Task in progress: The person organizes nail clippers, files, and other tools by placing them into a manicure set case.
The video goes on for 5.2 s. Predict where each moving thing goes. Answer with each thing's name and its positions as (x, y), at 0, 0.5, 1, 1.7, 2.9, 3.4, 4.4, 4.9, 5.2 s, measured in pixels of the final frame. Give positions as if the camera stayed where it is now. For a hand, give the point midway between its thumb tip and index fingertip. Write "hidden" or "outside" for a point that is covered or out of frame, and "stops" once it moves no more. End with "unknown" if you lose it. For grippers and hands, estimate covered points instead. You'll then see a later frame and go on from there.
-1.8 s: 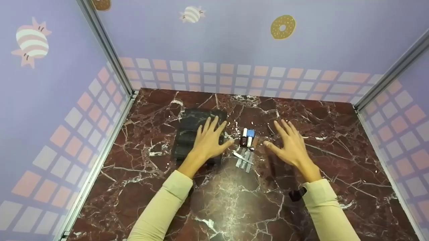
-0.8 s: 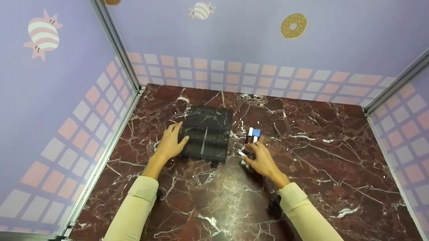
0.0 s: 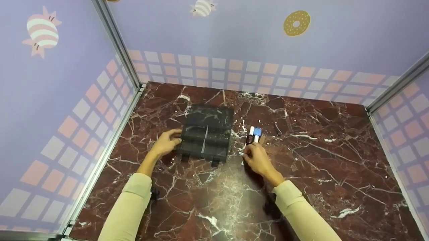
white-handled nail tool: (243, 155) (231, 144) (210, 146) (214, 150) stops
brown manicure tool: (262, 139) (262, 139) (262, 139) hidden (262, 142) (248, 139) (213, 134) (219, 133) (219, 133)
right hand: (242, 152) (229, 141) (209, 143) (240, 136) (260, 145) (246, 140) (213, 131) (247, 127) (255, 130)

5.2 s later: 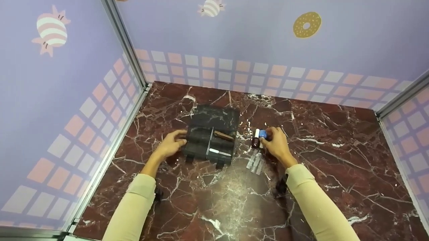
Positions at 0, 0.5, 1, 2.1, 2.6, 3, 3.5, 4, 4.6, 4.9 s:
blue nail polish bottle: (263, 135) (262, 136) (262, 135) (225, 134) (204, 138) (193, 146) (193, 149) stops
right hand: (261, 133) (261, 134) (262, 134) (223, 133) (203, 137) (192, 143) (199, 140) (242, 129) (252, 137) (252, 137)

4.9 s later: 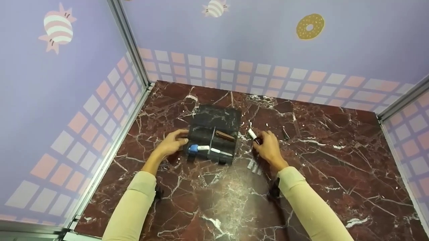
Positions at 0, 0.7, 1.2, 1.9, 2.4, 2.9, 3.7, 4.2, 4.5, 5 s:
dark red nail polish bottle: (255, 137) (229, 131) (202, 139) (199, 142) stops
small dark metal nail tool: (286, 133) (286, 133) (286, 133) (286, 133) (286, 133) (286, 133) (285, 133) (282, 134) (266, 132) (227, 134)
right hand: (253, 137) (227, 132) (202, 138) (198, 142) (204, 138) (243, 129) (281, 131) (280, 134) (265, 133) (229, 134)

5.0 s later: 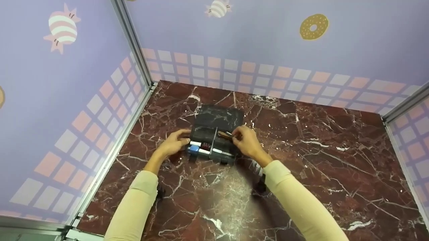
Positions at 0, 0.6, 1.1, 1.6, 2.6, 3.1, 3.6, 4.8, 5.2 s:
silver nail file: (264, 165) (264, 165) (264, 165) (263, 168) (268, 164) (258, 151) (234, 133) (201, 130) (204, 131)
right hand: (231, 134) (241, 136) (262, 153) (263, 162) (267, 167) (258, 150) (237, 133) (203, 128) (214, 131)

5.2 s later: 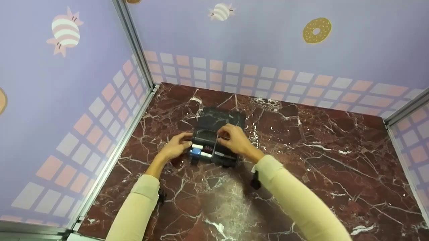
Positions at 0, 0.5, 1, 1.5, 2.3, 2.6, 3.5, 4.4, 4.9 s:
silver nail file: (260, 167) (258, 168) (255, 168) (254, 165) (256, 158) (246, 146) (206, 129) (206, 131) (207, 135)
right hand: (216, 135) (246, 148) (252, 159) (256, 161) (258, 156) (249, 146) (209, 129) (210, 131) (234, 141)

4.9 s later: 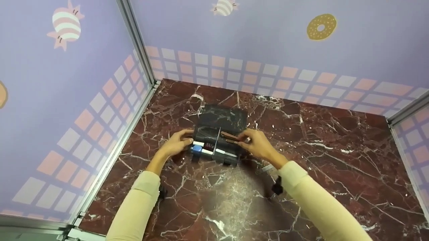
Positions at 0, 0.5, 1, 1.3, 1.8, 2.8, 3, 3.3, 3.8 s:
silver nail file: hidden (259, 161) (263, 169) (263, 166) (259, 163) (226, 133) (221, 131) (212, 128) (205, 129)
right hand: (236, 138) (256, 154) (264, 164) (266, 164) (263, 162) (230, 135) (226, 132) (217, 128) (209, 128)

